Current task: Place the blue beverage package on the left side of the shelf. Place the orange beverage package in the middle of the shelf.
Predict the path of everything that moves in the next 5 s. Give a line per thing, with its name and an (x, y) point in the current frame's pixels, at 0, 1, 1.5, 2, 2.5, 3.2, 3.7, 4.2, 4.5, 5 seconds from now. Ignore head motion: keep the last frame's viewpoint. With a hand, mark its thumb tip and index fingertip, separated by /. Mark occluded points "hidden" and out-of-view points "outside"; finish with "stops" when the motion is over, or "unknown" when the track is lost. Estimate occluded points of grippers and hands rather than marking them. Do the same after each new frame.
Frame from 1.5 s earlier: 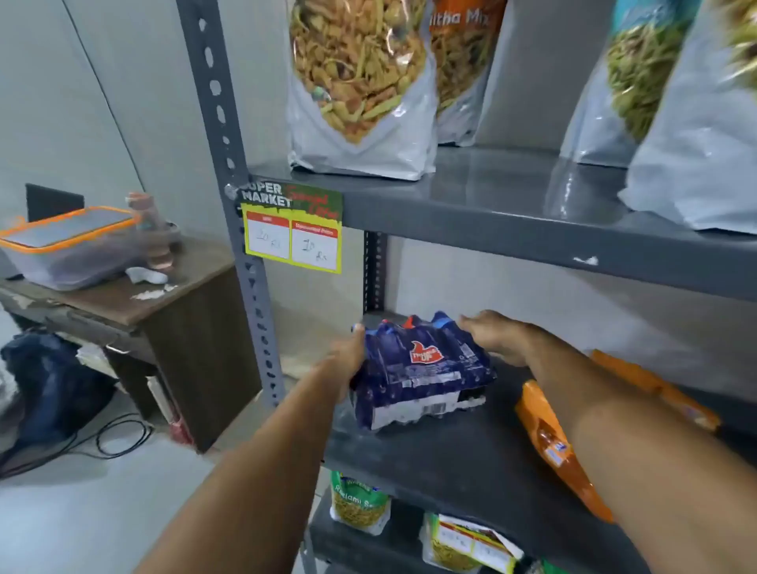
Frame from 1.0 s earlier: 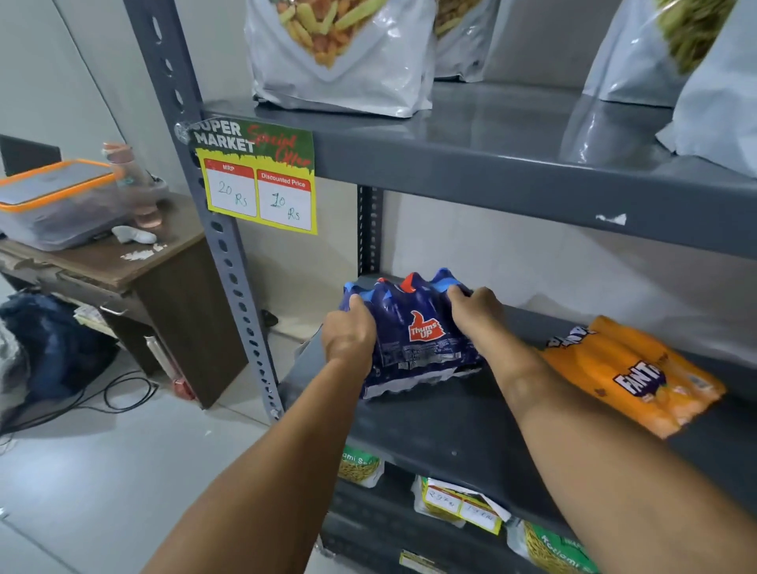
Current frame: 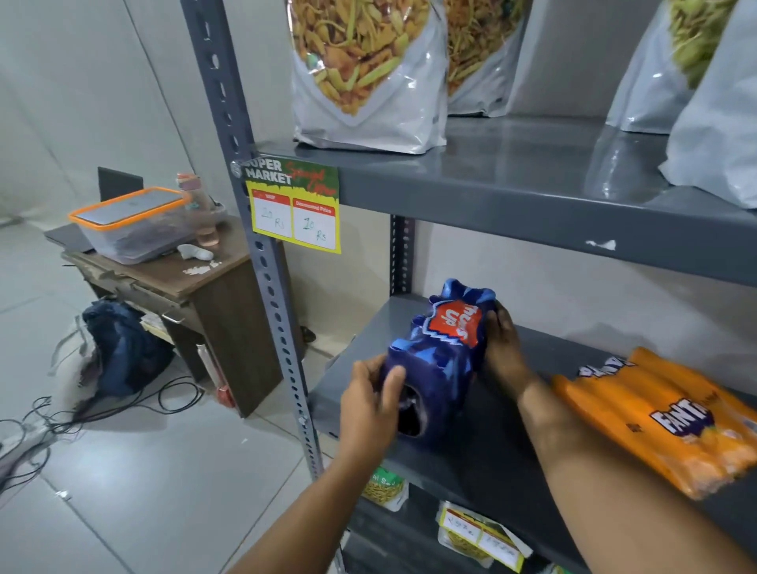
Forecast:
blue Thums Up bottle pack: (440, 357) (440, 363) (428, 366) (387, 372) stops
orange Fanta bottle pack: (662, 417) (662, 417) (662, 417) (662, 417) (653, 439) (738, 484) (728, 486) outside (745, 502) (738, 500)
left hand: (399, 368)/(395, 361) (402, 289)/(397, 305) (355, 329)/(375, 347) (357, 358)/(346, 347) (638, 413)/(605, 421) (698, 533)/(618, 430) (740, 484)/(664, 442) (731, 343)/(722, 353) (707, 362)/(693, 369) (601, 393)/(609, 397)
right hand: (486, 307)/(483, 302) (504, 353)/(497, 339) (499, 362)/(483, 352) (512, 370)/(513, 349) (670, 366)/(693, 377) outside outside outside outside outside

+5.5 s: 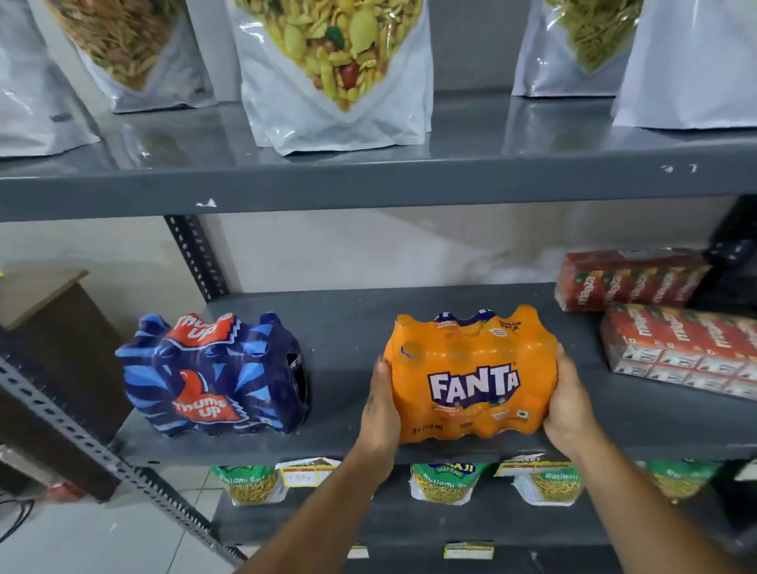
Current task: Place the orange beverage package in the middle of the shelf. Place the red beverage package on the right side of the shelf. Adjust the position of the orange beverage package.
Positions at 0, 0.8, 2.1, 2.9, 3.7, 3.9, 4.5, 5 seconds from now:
red Maaza carton pack: (685, 349) (714, 351) (718, 382) (732, 386) (719, 388) (728, 390) (728, 390) hidden
left hand: (382, 360)/(406, 371) (672, 316)/(642, 317) (653, 354)/(646, 354) (707, 364)/(715, 359) (696, 363)/(671, 355) (686, 402)/(635, 354) (380, 331)/(429, 342) (266, 369)/(272, 336)
right hand: (554, 343)/(513, 344) (750, 304)/(752, 303) outside outside outside outside (550, 337)/(517, 335) (558, 286)/(550, 262)

